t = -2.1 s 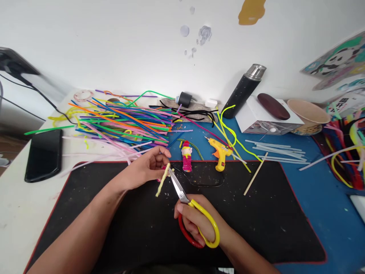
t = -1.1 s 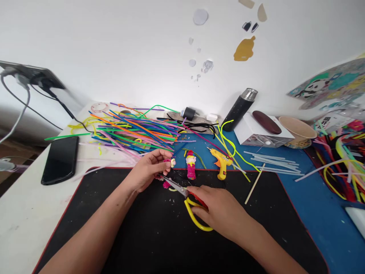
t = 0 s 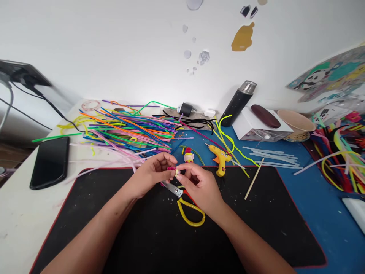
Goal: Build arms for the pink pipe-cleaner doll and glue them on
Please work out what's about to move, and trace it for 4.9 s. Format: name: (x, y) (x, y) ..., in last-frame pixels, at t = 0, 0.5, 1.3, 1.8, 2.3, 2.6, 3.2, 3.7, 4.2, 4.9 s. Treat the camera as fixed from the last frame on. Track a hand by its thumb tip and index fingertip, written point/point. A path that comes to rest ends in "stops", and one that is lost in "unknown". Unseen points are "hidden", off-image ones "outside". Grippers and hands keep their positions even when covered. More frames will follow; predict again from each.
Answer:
right hand: (178, 175)/(175, 171) (184, 169)/(180, 164) (179, 171)/(178, 174) (180, 172)/(177, 174) (181, 169)/(179, 170) (180, 168)/(179, 172) (181, 168)/(180, 173) (182, 166)/(178, 169) (182, 169)/(180, 165) (181, 171)/(178, 168)

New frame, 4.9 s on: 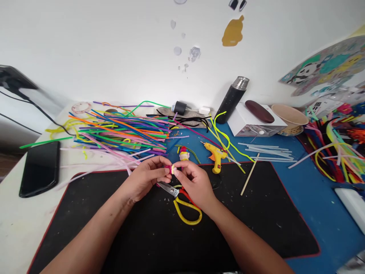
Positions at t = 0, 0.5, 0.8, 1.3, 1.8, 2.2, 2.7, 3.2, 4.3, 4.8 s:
pink pipe-cleaner doll arm with cream hand: (172, 169) (172, 169) (172, 170) (172, 171) (172, 169) (172, 168) (171, 167) (174, 170) (166, 161) (168, 163)
left hand: (172, 171)/(170, 166) (173, 170)/(171, 164) (172, 170)/(170, 165) (172, 170)/(170, 164) (173, 169)/(171, 165) (173, 170)/(170, 164) (172, 169)/(170, 163) (174, 171)/(173, 163) (166, 163)/(167, 155) (166, 165)/(168, 160)
right hand: (175, 170)/(173, 168) (174, 175)/(172, 166) (174, 176)/(171, 168) (175, 177)/(170, 167) (176, 176)/(172, 164) (177, 176)/(172, 167) (178, 174)/(173, 165) (177, 174)/(174, 169) (172, 166)/(169, 162) (171, 166)/(168, 164)

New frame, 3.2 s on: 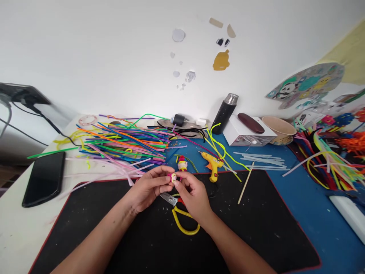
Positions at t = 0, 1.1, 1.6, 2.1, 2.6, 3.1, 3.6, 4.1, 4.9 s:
pink pipe-cleaner doll arm with cream hand: (173, 178) (165, 169) (167, 171) (163, 167) (158, 163) stops
left hand: (173, 179)/(172, 171) (166, 171)/(166, 164) (165, 173)/(167, 168) (166, 170)/(165, 165) (161, 166)/(160, 162) (159, 165)/(159, 160) stops
right hand: (176, 181)/(173, 177) (171, 174)/(168, 170) (170, 174)/(168, 172) (185, 175)/(181, 174) (188, 199)/(186, 195) (184, 177)/(183, 179) (176, 157)/(176, 159) (176, 156)/(176, 161) (178, 155)/(178, 156)

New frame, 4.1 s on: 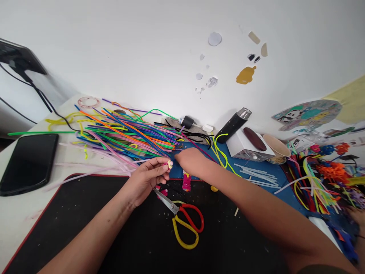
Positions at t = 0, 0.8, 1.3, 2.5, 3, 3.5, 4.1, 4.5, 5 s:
pink pipe-cleaner doll arm with cream hand: (169, 164) (169, 165) (170, 166) (174, 180) (172, 179) (174, 182) (177, 182) (174, 183) (174, 183)
short bright yellow pipe-cleaner piece: (182, 164) (182, 163) hidden (202, 173) (200, 176) (198, 178) (196, 180) (190, 183) (188, 184)
left hand: (171, 166)/(170, 164) (171, 167)/(170, 164) (171, 167)/(170, 165) (175, 179)/(175, 181) (174, 179)/(176, 179) (177, 181)/(178, 181) (180, 182)/(178, 180) (187, 188)/(185, 185) (186, 186)/(183, 188)
right hand: (182, 160)/(180, 164) (184, 159)/(183, 160) (180, 162)/(179, 163) (205, 169)/(204, 172) (202, 172)/(200, 175) (200, 174)/(198, 176) (196, 176)/(195, 178) (193, 180)/(191, 181) (189, 183)/(188, 183)

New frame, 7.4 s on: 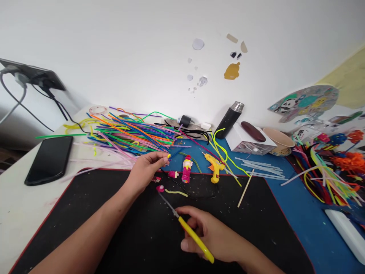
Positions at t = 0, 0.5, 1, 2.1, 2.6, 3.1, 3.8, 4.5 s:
scissors with red and yellow handles: (182, 223) (190, 200) (183, 189) (182, 195) (182, 196) (181, 195) (179, 200) (180, 221)
short bright yellow pipe-cleaner piece: (169, 156) (163, 150) (165, 151) (169, 159) (170, 162) (171, 164) (168, 158) hidden
left hand: (171, 158)/(169, 159) (165, 152)/(162, 155) (163, 152)/(161, 155) (167, 161)/(168, 163) (167, 165)/(170, 166) (168, 165)/(170, 167) (165, 158)/(166, 160) (161, 156)/(167, 156)
right hand: (177, 251)/(172, 214) (186, 206)/(176, 193) (185, 185)/(171, 178) (176, 192)/(169, 187) (171, 192)/(169, 188) (172, 192)/(169, 191) (171, 193)/(165, 195) (181, 232)/(175, 215)

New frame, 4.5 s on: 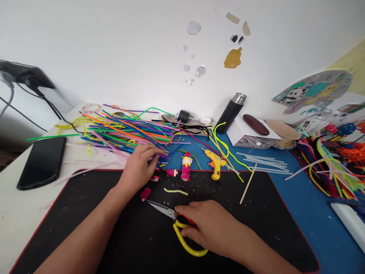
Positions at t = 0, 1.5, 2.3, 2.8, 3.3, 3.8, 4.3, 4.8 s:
pink pipe-cleaner doll arm with cream hand: (172, 173) (173, 172) (171, 171) (169, 164) (173, 169) (176, 171) stops
left hand: (158, 154)/(165, 154) (171, 174)/(172, 173) (168, 171)/(169, 172) (172, 168)/(168, 165) (176, 171)/(171, 169) (177, 173)/(172, 171) stops
right hand: (182, 232)/(175, 214) (187, 156)/(187, 157) (178, 155)/(178, 156) (182, 168)/(184, 172) (183, 173)/(185, 177) (180, 173)/(181, 179) stops

